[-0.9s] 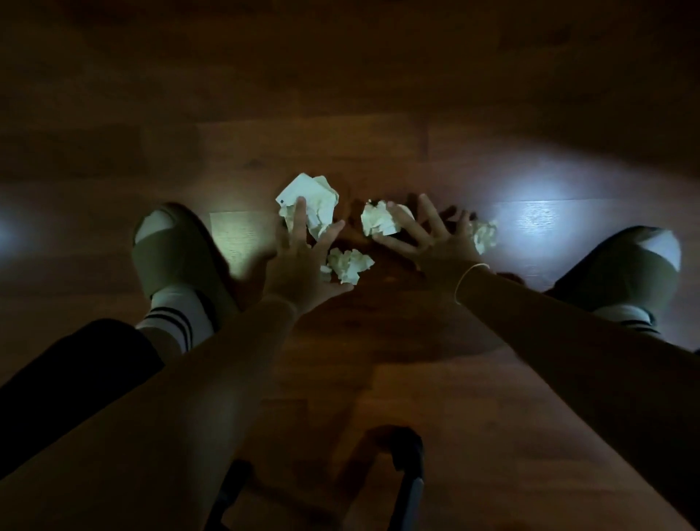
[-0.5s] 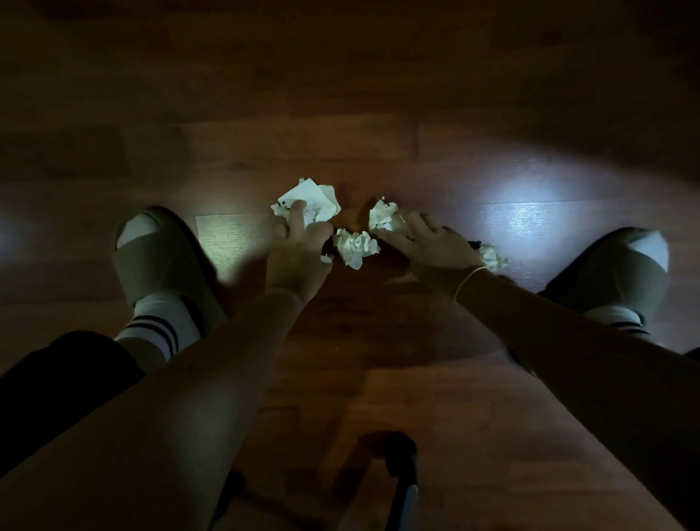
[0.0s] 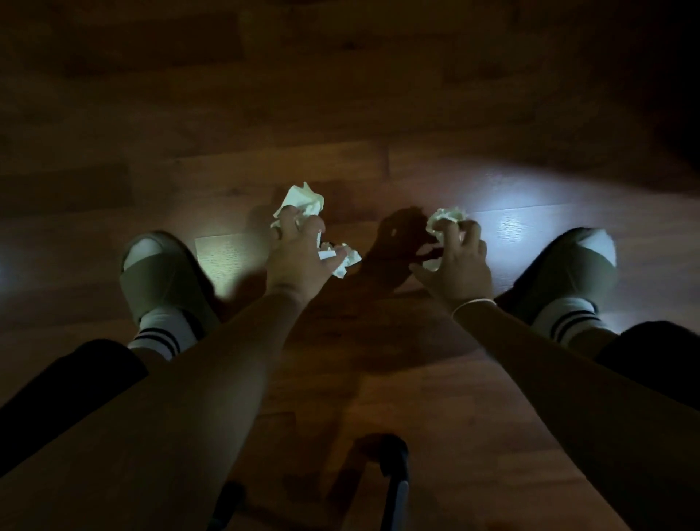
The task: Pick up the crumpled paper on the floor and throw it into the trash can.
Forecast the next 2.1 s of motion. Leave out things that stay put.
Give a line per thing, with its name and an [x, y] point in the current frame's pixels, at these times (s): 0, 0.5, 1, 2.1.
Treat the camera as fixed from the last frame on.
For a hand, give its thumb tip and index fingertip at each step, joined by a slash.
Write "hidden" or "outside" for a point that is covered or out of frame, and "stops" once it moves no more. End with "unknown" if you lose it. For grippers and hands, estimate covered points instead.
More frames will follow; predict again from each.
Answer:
large crumpled white paper: [300, 206] [341, 215] outside hidden
small crumpled paper ball: [341, 258] [366, 269] hidden hidden
crumpled white paper ball: [445, 222] [446, 243] [350, 3] hidden
left hand: [345, 248]/[322, 231] [351, 257]/[354, 244] [126, 32]/outside unknown
right hand: [417, 264]/[438, 228] [428, 267]/[437, 246] [312, 72]/[326, 11] unknown

